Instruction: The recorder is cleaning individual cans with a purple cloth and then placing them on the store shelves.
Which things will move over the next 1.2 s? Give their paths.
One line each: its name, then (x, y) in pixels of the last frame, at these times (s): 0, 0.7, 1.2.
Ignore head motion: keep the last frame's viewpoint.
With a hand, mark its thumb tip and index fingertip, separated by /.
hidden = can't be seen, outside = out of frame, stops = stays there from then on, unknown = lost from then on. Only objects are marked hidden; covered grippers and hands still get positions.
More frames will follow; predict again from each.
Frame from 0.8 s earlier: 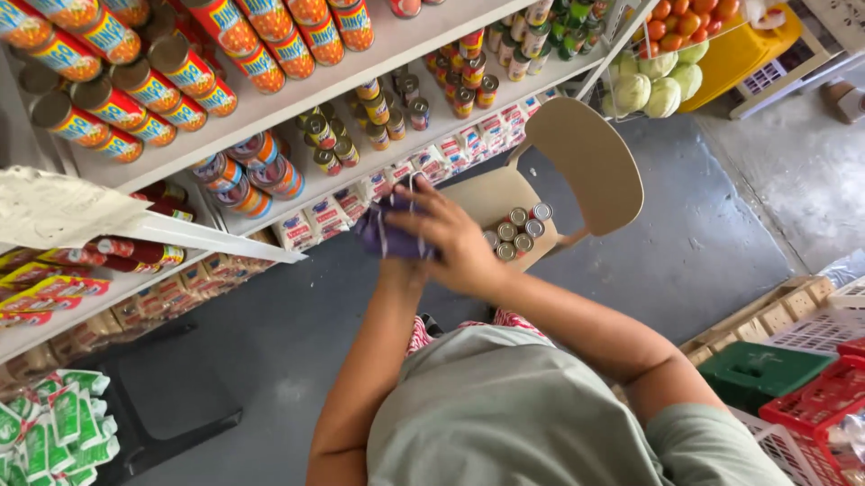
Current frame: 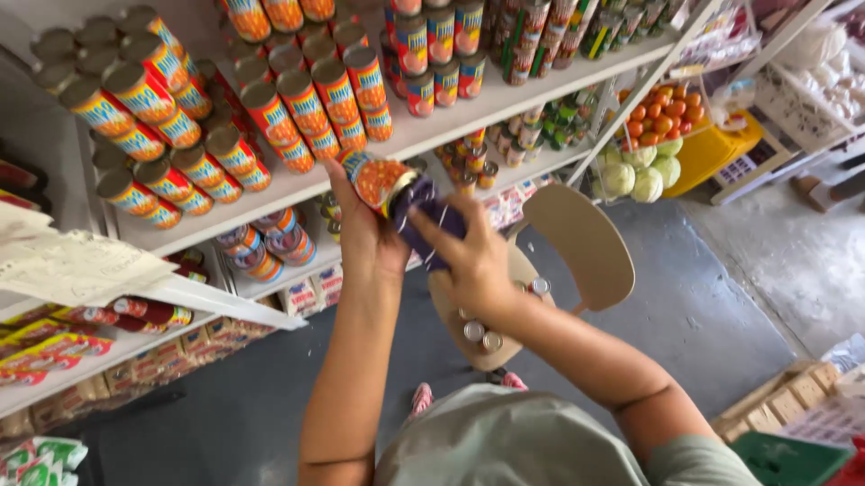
purple cloth: (424, 223) (425, 197) (416, 223)
right hand: (433, 254)/(410, 212) (437, 228)/(411, 179) (434, 255)/(401, 210)

